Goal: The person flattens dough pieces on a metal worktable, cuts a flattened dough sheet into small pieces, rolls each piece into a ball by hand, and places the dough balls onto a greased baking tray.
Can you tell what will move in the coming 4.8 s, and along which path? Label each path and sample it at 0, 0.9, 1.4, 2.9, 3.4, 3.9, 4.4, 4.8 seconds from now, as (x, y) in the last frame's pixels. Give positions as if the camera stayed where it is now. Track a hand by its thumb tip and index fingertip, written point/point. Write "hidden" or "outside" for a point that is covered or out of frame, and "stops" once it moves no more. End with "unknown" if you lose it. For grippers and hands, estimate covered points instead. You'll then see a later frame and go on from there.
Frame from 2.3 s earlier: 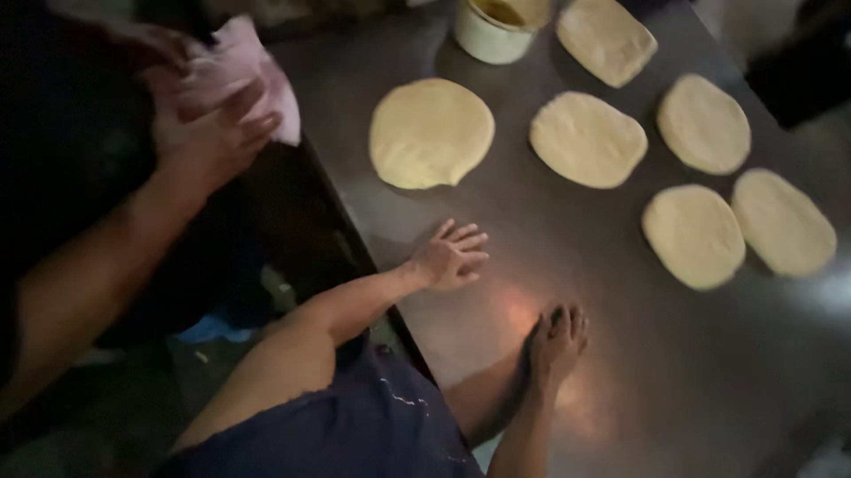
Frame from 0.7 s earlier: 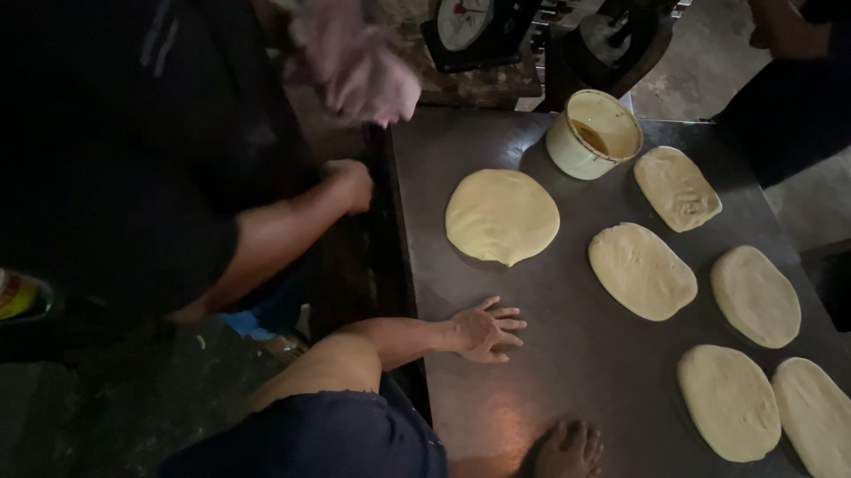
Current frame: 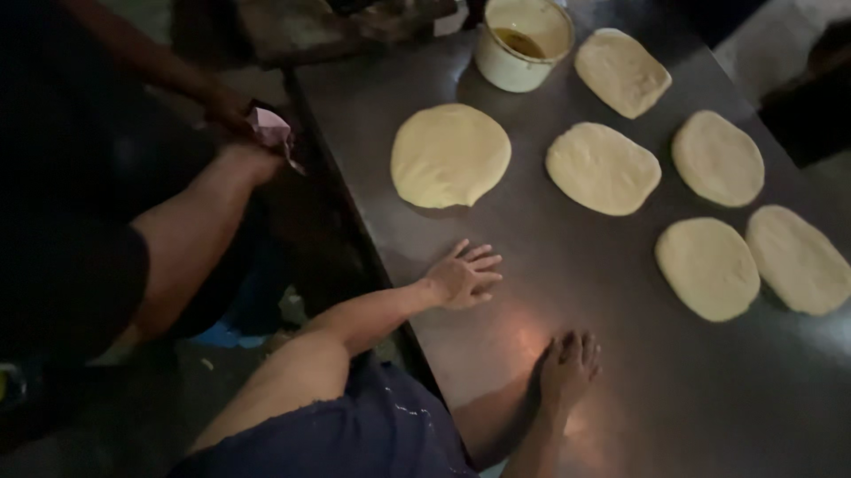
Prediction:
left hand: (487, 299)/(497, 278) (487, 269)/(499, 248) (465, 243)/(477, 222) (445, 220)/(458, 201) (430, 210)/(442, 192) (420, 195)/(433, 176) (417, 182)/(429, 165) (415, 184)/(428, 166)
right hand: (556, 339)/(575, 331) (556, 312)/(575, 303) (536, 286)/(554, 278) (516, 264)/(536, 256) (501, 254)/(521, 248) (490, 236)/(513, 231) (485, 219)/(507, 213) (484, 224)/(504, 218)

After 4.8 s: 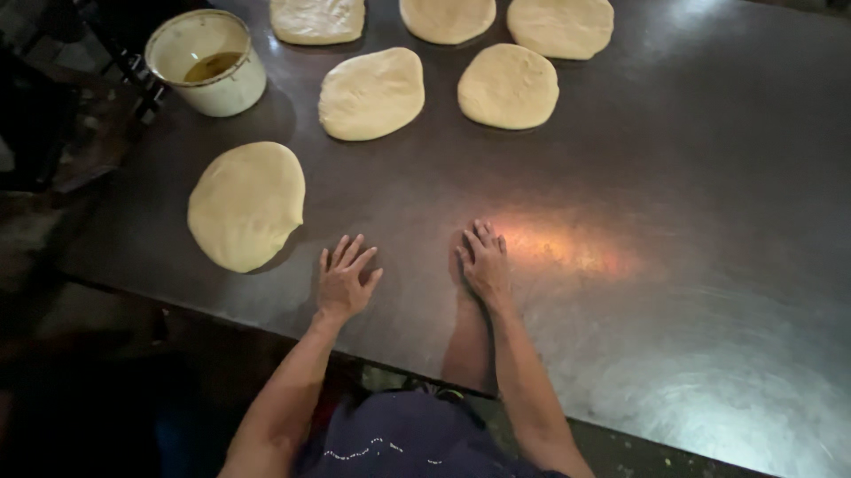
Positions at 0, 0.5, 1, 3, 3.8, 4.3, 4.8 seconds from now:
scored round dough sheet: hidden hidden hidden (476, 232) hidden hidden (632, 285)
left hand: (379, 273)/(373, 249) (384, 278)/(378, 253) (380, 287)/(373, 263) (391, 220)/(373, 204) unknown
right hand: (459, 247)/(466, 227) (486, 334)/(491, 318) (449, 376)/(454, 363) (585, 298)/(602, 277) unknown

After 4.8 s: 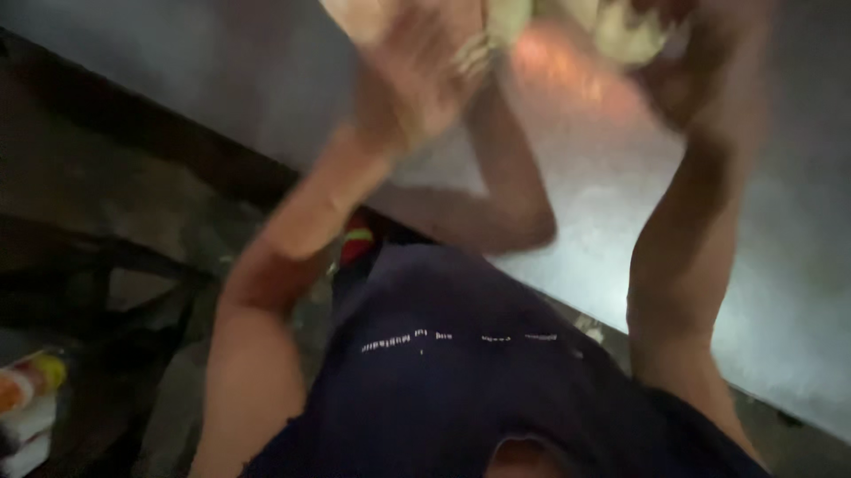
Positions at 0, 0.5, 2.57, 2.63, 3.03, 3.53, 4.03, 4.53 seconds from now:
scored round dough sheet: (492, 20) (500, 152) hidden (456, 105) (489, 114) (549, 79) outside outside
small dough ball: hidden hidden hidden hidden (626, 237) (560, 169) (493, 100) hidden
small dough ball: hidden hidden (729, 261) (759, 276) (739, 241) hidden hidden hidden
left hand: (483, 114)/(488, 85) (442, 197)/(447, 179) unknown
right hand: (619, 100)/(615, 78) (568, 211)/(578, 195) (708, 261)/(729, 273) (745, 283)/(767, 307) (729, 252)/(751, 275) (578, 200)/(607, 158) (615, 227)/(625, 221) (660, 229)/(663, 224)

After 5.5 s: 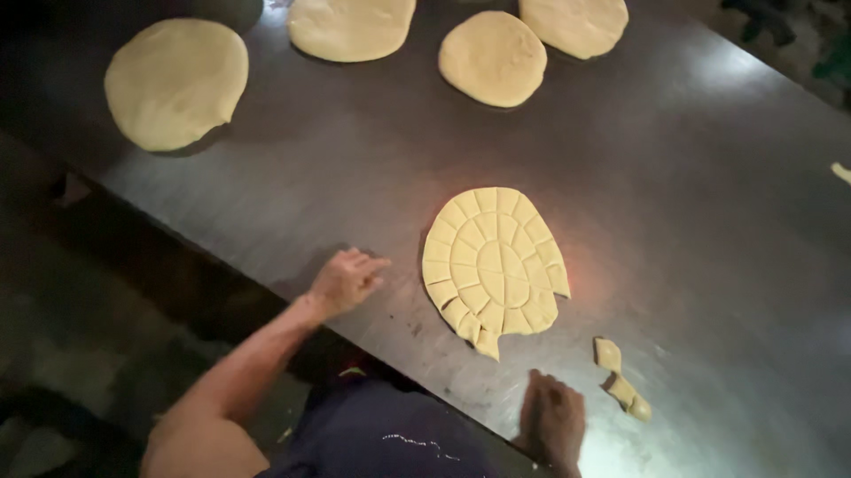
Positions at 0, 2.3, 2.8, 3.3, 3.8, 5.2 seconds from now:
small dough ball: hidden (335, 280) (493, 358) (532, 393) stops
small dough ball: hidden (517, 390) (585, 432) (611, 447) stops
small dough ball: (620, 389) (620, 389) (620, 389) (630, 384) (591, 349) hidden
small dough ball: (638, 408) (638, 408) (638, 408) (675, 398) (662, 393) hidden
left hand: (376, 280)/(387, 262) (338, 264)/(343, 242) (487, 353)/(488, 341) (541, 370)/(551, 350) (553, 351)/(544, 341) (342, 289)/(354, 276)
right hand: (543, 386)/(549, 383) (537, 377)/(546, 372) (583, 424)/(598, 426) (572, 415)/(590, 397) (583, 417)/(594, 411) (485, 372)/(486, 368)

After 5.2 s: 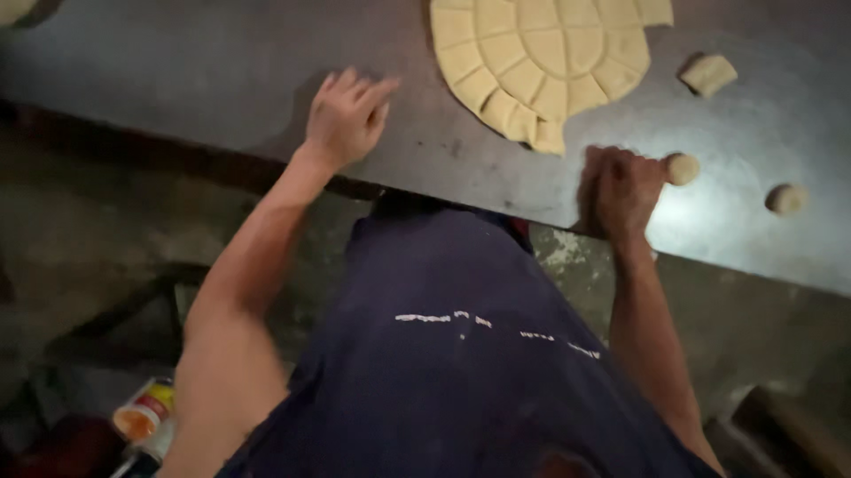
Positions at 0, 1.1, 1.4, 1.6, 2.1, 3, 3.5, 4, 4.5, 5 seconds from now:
scored round dough sheet: (545, 56) (545, 56) (545, 56) (545, 56) (545, 56) (545, 56) (511, 109) (511, 85) outside outside
small dough ball: hidden hidden hidden hidden (374, 106) hidden hidden (738, 96) stops
small dough ball: hidden hidden (612, 166) (612, 166) (612, 166) (730, 147) (788, 138) stops
small dough ball: hidden hidden hidden hidden hidden hidden hidden (536, 187) (632, 188) hidden
left hand: (389, 103)/(398, 78) (416, 77)/(412, 63) unknown
right hand: (602, 152)/(603, 148) (595, 135)/(603, 133) unknown

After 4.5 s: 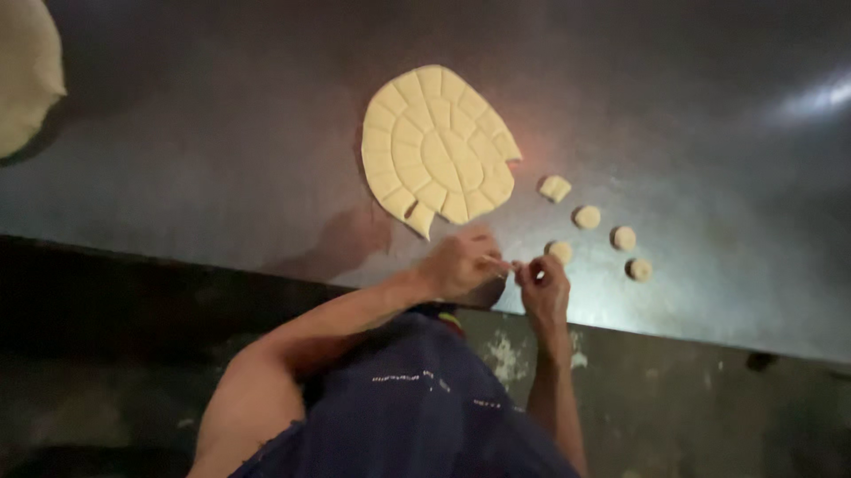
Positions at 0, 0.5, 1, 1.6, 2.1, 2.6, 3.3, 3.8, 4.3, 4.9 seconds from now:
scored round dough sheet: (436, 146) (436, 146) (436, 146) (436, 146) (436, 146) (436, 146) (436, 146) (436, 146) (392, 196) (449, 179)
small dough ball: (497, 264) hidden hidden hidden hidden hidden (371, 205) (610, 176) (654, 154) (654, 154)
small dough ball: (537, 274) hidden hidden hidden hidden (517, 260) (515, 264) (614, 236) (652, 207) (712, 163)
small dough piece: hidden hidden hidden hidden hidden hidden hidden hidden (411, 175) (437, 240)
left hand: (496, 273)/(482, 265) (388, 209)/(389, 195) (373, 214)/(379, 198) (336, 193)/(345, 175) (363, 188)/(357, 171) (373, 181)/(346, 149) (336, 220)/(328, 206) (546, 216)/(536, 208) (477, 223)/(481, 199) (441, 211)/(436, 213)
right hand: (515, 269)/(525, 277) (487, 234)/(492, 232) (488, 242)/(491, 236) (500, 222)/(506, 226) (501, 219)/(506, 217) unknown

